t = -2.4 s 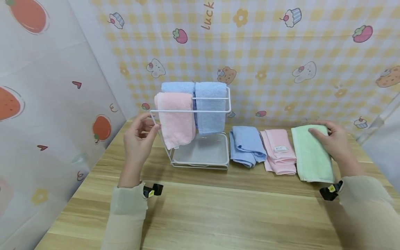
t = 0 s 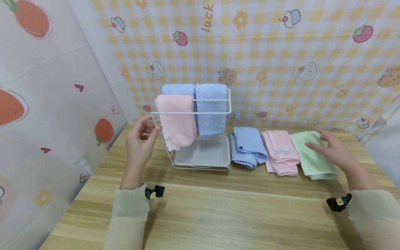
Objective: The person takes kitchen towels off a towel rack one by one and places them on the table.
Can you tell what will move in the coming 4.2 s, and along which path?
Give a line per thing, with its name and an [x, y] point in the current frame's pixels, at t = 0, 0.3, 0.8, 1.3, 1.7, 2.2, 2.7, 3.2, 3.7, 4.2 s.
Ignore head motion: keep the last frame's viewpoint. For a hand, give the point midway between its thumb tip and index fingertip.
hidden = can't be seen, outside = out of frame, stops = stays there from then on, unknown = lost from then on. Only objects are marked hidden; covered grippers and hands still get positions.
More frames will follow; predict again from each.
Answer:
right hand: [308, 134] [295, 129] [266, 113] [238, 90] [211, 88] [190, 93] [179, 93] [166, 101] [169, 101] [172, 98]

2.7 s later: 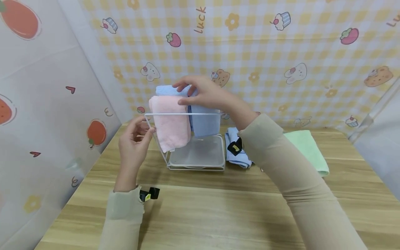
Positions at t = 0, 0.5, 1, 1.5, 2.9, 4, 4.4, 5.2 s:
pink towel: [171, 123] [171, 123] [173, 124] [177, 120] [179, 114] [192, 103] [201, 100] [220, 85]
right hand: [172, 94] [160, 102] [162, 103] [166, 100] [171, 93] [194, 84] [209, 82] [238, 72]

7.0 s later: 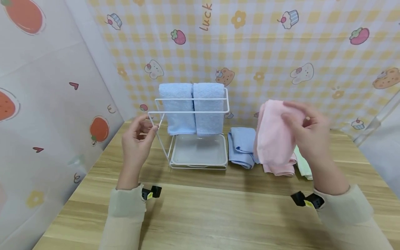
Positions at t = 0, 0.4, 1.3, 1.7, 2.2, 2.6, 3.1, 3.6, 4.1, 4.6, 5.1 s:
pink towel: [275, 135] [265, 158] [255, 179] [255, 180] [256, 182] [256, 183] stops
right hand: [283, 108] [263, 130] [247, 149] [247, 151] [253, 155] [254, 162] [254, 167] [256, 157] [253, 128] [241, 105] [227, 88]

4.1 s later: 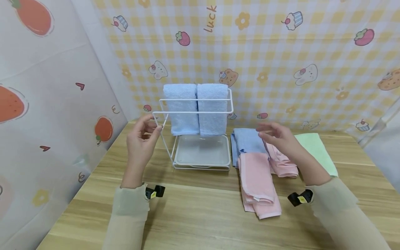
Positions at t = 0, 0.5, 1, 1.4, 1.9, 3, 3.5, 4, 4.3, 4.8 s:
light blue towel: [212, 110] [212, 110] [212, 110] [212, 110] [212, 110] [213, 108] [214, 103] [213, 97] [216, 92] [226, 80]
right hand: [257, 129] [245, 106] [231, 89] [226, 85] [219, 86] [213, 88] [215, 84] [219, 78] [221, 76] [234, 69]

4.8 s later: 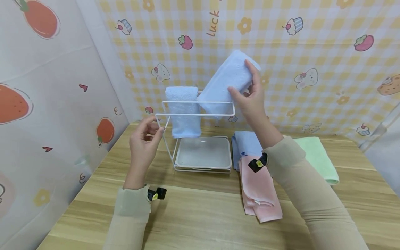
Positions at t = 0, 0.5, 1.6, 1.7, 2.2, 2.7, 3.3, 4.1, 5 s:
light blue towel: [228, 83] [249, 72] [292, 96] [295, 99] [304, 119] [308, 137] [303, 154] [298, 190] [298, 196]
right hand: [236, 72] [260, 67] [305, 85] [308, 89] [315, 108] [316, 124] [308, 139] [291, 171] [289, 178]

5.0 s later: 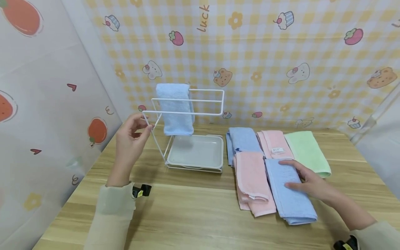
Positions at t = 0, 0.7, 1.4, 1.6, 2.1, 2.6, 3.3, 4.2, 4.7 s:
light blue towel: [290, 191] [292, 191] [281, 193] stops
light blue towel: [176, 109] [176, 109] [176, 109] [176, 109] [176, 109] [176, 109] [176, 109] [177, 106] [178, 86]
right hand: [282, 173] [294, 176] [280, 147] [268, 132] [240, 90] [208, 78] [188, 81] [178, 89] [182, 66]

